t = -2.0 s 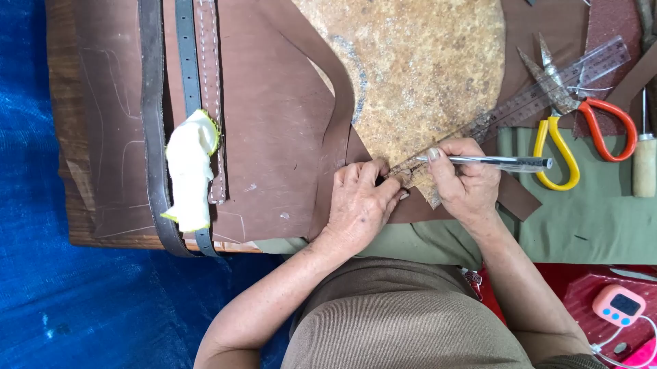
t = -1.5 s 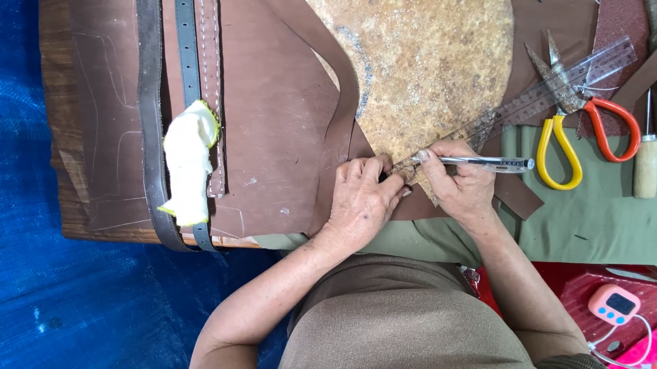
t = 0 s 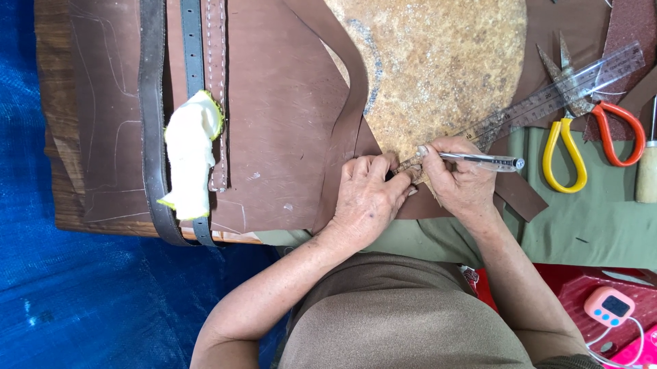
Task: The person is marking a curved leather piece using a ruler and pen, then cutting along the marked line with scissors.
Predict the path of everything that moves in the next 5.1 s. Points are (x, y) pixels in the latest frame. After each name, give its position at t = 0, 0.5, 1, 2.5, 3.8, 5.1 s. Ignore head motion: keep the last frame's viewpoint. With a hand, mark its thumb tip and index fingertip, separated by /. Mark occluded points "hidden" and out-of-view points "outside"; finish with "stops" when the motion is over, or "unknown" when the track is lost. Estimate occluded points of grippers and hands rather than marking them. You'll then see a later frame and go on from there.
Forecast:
clear ballpoint pen: (467, 160) (471, 157) (578, 177) (597, 157) (426, 218) (427, 228)
transparent plastic ruler: (519, 112) (521, 112) (522, 117) (538, 56) (363, 118) (368, 100)
long brown leather strip with dark underside: (355, 96) (355, 96) (347, 101) (244, 153) (312, 166) (312, 166)
left hand: (409, 188)/(411, 177) (410, 188)/(411, 177) (380, 183)/(382, 145) (284, 96)/(280, 55) (348, 99)/(347, 91) (342, 60)/(325, 57)
right hand: (424, 146)/(425, 152) (427, 146)/(428, 151) (542, 131)/(553, 124) (552, 143)/(588, 102) (409, 203)/(421, 178) (415, 206)/(421, 195)

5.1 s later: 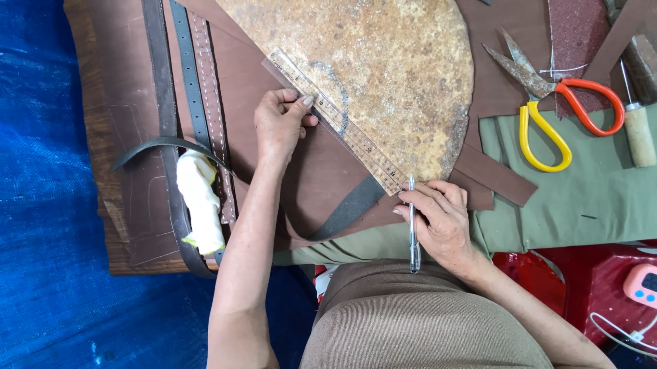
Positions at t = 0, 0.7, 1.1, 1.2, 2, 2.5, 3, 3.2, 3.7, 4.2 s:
clear ballpoint pen: (413, 225) (413, 224) (411, 222) (412, 222) (409, 221) (409, 223) (407, 222) (407, 222) (426, 221) (425, 218)
left hand: (308, 94)/(296, 95) (305, 86)/(295, 90) (311, 84)/(297, 87) (312, 84)/(298, 88) (367, 142)/(319, 93) (368, 142)/(331, 93) (368, 142)/(336, 99) (367, 144)/(336, 98) (367, 143)/(336, 98) (360, 132)/(326, 89)
right hand: (399, 207)/(401, 196) (397, 206)/(400, 195) (397, 206)/(400, 195) (396, 206)/(400, 194) (395, 206)/(398, 195) (394, 206)/(397, 196) (394, 205)/(396, 196) (394, 205)/(396, 196) (412, 206)/(414, 193) (410, 204)/(417, 189)

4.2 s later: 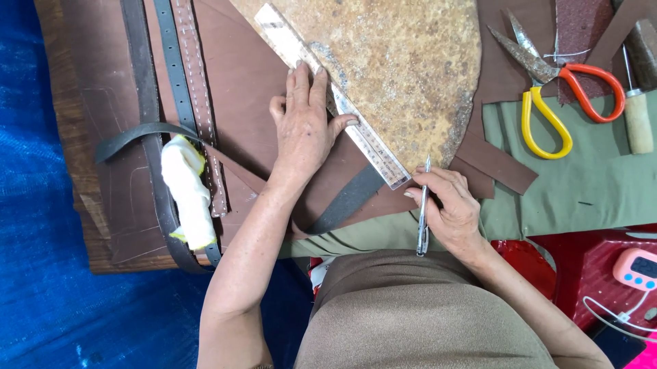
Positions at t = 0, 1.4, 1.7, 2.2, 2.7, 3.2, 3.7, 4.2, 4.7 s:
clear ballpoint pen: (424, 207) (420, 200) (420, 200) (420, 198) (419, 196) (420, 197) (417, 199) (418, 198) (337, 82)
right hand: (409, 192)/(415, 178) (406, 180)/(414, 168) (407, 179)/(414, 167) (405, 179)/(414, 166) (405, 178)/(414, 166) (406, 179)/(414, 165) (399, 178)/(411, 164) (399, 180)/(408, 164) (318, 59)/(310, 45)

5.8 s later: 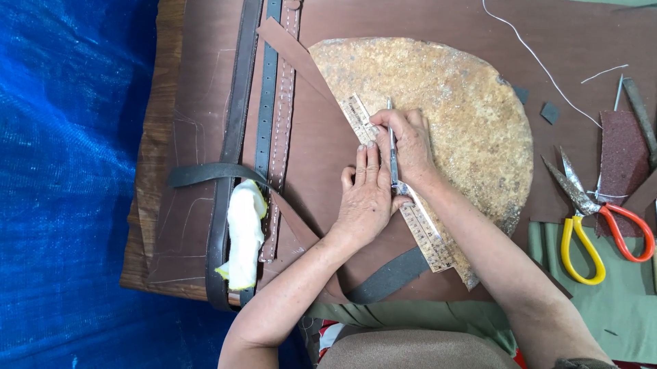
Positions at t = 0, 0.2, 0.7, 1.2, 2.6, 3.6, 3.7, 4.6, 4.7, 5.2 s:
clear ballpoint pen: (393, 147) (393, 146) (393, 148) (402, 152) (463, 285) (413, 254) (413, 252) (415, 254) (415, 254) (480, 191)
left hand: (410, 203)/(386, 156) (410, 203)/(387, 155) (410, 204)/(388, 153) (413, 200)/(386, 157) (411, 202)/(390, 154) (410, 202)/(389, 154) (410, 202)/(388, 155) (380, 130)/(360, 109) (374, 129)/(360, 109) (369, 135)/(358, 111)
right hand: (377, 132)/(375, 120) (376, 133)/(374, 119) (375, 135)/(375, 120) (386, 136)/(382, 130) (432, 271)/(450, 257) (402, 245)/(402, 237) (403, 242)/(400, 235) (407, 241)/(404, 237) (406, 241)/(403, 236) (445, 170)/(428, 168)

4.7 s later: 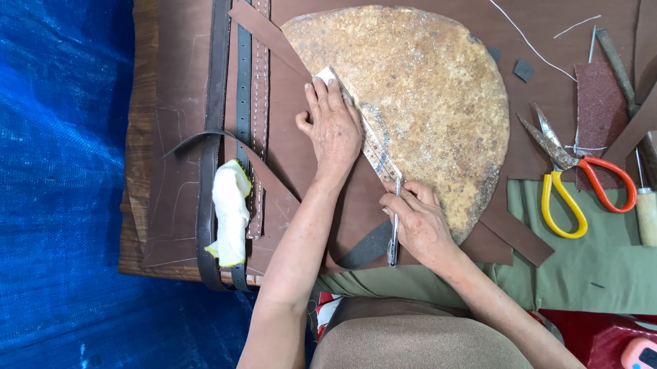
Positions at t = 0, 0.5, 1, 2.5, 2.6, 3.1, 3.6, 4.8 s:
clear ballpoint pen: (395, 220) (450, 150) (367, 69) (368, 86) (372, 93) (389, 120) (399, 139) (435, 191)
right hand: (386, 209)/(383, 204) (414, 132)/(401, 134) (353, 62)/(348, 62) (354, 82)/(352, 90) (358, 87)/(356, 96) (378, 117)/(371, 121) (382, 135)/(375, 135) (414, 182)/(410, 182)

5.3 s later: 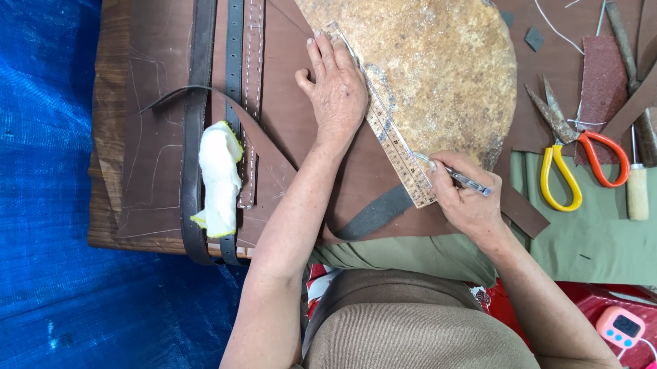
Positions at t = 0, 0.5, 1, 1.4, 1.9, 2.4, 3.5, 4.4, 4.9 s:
clear ballpoint pen: (454, 174) (472, 194) (492, 220) (535, 215) (405, 160) (395, 165) stops
transparent plastic ruler: (378, 116) (378, 115) (379, 113) (381, 115) (377, 118) (374, 114) (372, 107) (372, 97) (350, 96)
left hand: (350, 65)/(337, 40) (352, 66)/(338, 40) (351, 67)/(339, 38) (350, 65)/(340, 35) (351, 60)/(337, 35) (345, 59)/(332, 32) (360, 49)/(331, 24) (346, 32)/(323, 8) (287, 8)/(284, 4)
right hand: (433, 165)/(429, 166) (450, 185)/(445, 184) (469, 210)/(459, 209) (510, 199)/(499, 206) (401, 186)/(408, 150) (398, 183)/(399, 152) (398, 180)/(398, 154) (398, 178)/(402, 157) (397, 186)/(398, 157)

